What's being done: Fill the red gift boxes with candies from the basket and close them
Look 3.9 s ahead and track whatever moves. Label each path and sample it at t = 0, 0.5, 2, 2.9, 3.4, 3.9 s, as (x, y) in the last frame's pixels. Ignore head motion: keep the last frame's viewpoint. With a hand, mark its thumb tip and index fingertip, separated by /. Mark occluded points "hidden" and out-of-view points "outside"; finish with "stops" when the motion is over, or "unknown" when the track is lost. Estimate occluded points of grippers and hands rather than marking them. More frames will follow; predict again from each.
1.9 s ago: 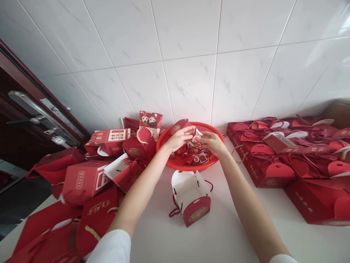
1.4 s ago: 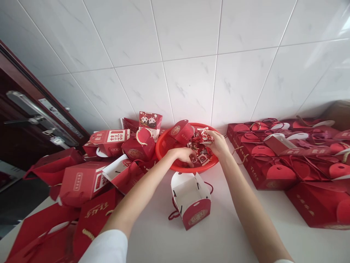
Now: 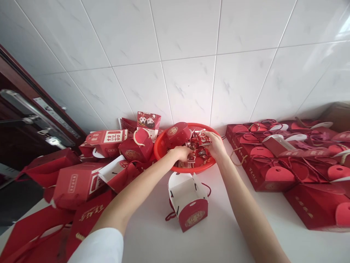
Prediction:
left hand: (185, 168)/(190, 159) (182, 163)/(184, 160) (203, 151)/(194, 147) (195, 153)/(195, 150) (201, 155)/(203, 149) (201, 155)/(201, 153)
right hand: (203, 132)/(204, 134) (203, 133)/(204, 134) (206, 131)/(207, 132) (206, 129)/(210, 132) (211, 128)/(214, 131) (211, 128)/(215, 130)

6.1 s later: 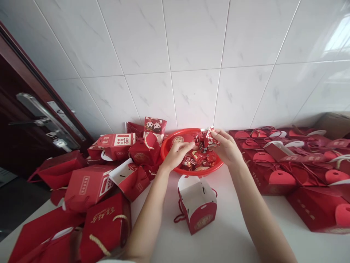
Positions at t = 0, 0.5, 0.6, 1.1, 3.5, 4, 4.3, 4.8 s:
red gift box with gold emblem and cord handles: (197, 205) (197, 205) (197, 205) (199, 211) (198, 202) (202, 202) (205, 204) (206, 204)
handful of red and white wrapped candies: (209, 139) (202, 163) (199, 168) (198, 184) (201, 200) (201, 200) (201, 200) hidden
red and gold wrapped candy: (195, 148) (198, 201) hidden hidden hidden hidden hidden hidden
left hand: (195, 144)/(195, 153) (191, 182)/(188, 186) (188, 187)/(186, 185) (178, 208)/(183, 196) (179, 203)/(191, 183) (195, 207)/(194, 179) (200, 210)/(199, 178) (210, 207)/(203, 197)
right hand: (211, 132)/(212, 134) (202, 163)/(202, 156) (199, 168)/(199, 161) (193, 188)/(193, 182) (207, 199)/(199, 201) (218, 220)/(214, 216) (216, 227)/(209, 208) (215, 232)/(210, 210)

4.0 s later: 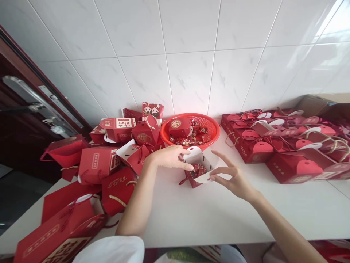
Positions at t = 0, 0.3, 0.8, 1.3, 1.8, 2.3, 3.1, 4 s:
red gift box with gold emblem and cord handles: (199, 169) (202, 170) (203, 170) (203, 172) (203, 169) (202, 169) (213, 170) (213, 170)
left hand: (193, 170)/(192, 153) (197, 173)/(196, 152) (206, 170)/(200, 166) (202, 169)/(200, 148) (198, 164)/(198, 161) (197, 163)/(195, 152) (218, 143)/(219, 135) (211, 168)/(211, 158)
right hand: (211, 177)/(209, 176) (210, 183)/(204, 171) (209, 186)/(205, 171) (207, 167)/(205, 160) (213, 157)/(210, 162) (216, 150)/(215, 150) (206, 151)/(210, 152) (218, 160)/(221, 164)

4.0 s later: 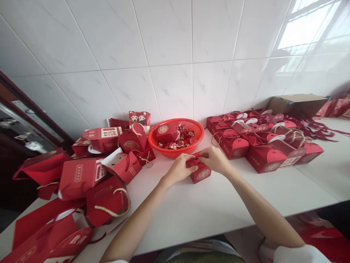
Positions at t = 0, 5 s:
red gift box with rounded flaps: (167, 133) (184, 178)
right hand: (202, 158)/(204, 162) (180, 178)/(182, 175)

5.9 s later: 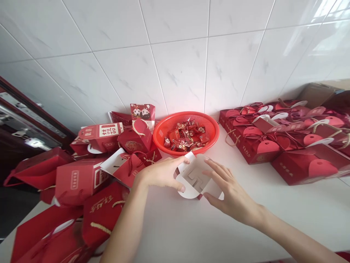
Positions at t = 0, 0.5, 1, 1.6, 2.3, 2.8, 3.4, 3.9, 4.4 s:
handful of red wrapped candies: hidden hidden hidden hidden (195, 122) (200, 116) (206, 114) stops
left hand: (184, 191)/(189, 163) (185, 198)/(189, 165) (183, 198)/(181, 170) (184, 142)/(180, 141) (191, 119)/(191, 120) (194, 117)/(196, 109) (195, 135)/(197, 134) (193, 122)/(196, 120) (199, 136)/(202, 129)
right hand: (205, 191)/(200, 174) (207, 195)/(202, 164) (206, 195)/(200, 168) (207, 135)/(206, 137) (199, 118)/(199, 118) (198, 115)/(200, 115) (204, 114)/(208, 114) stops

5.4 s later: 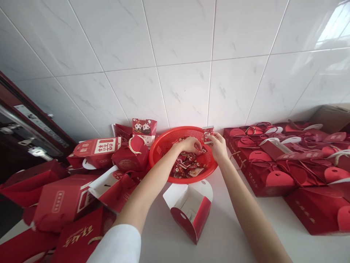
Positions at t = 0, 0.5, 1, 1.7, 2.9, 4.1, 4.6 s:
left hand: (198, 156)/(200, 153) (196, 167)/(198, 162) (200, 170)/(204, 165) (192, 163)/(197, 161) (198, 156)/(200, 154) (196, 130)/(201, 134) unknown

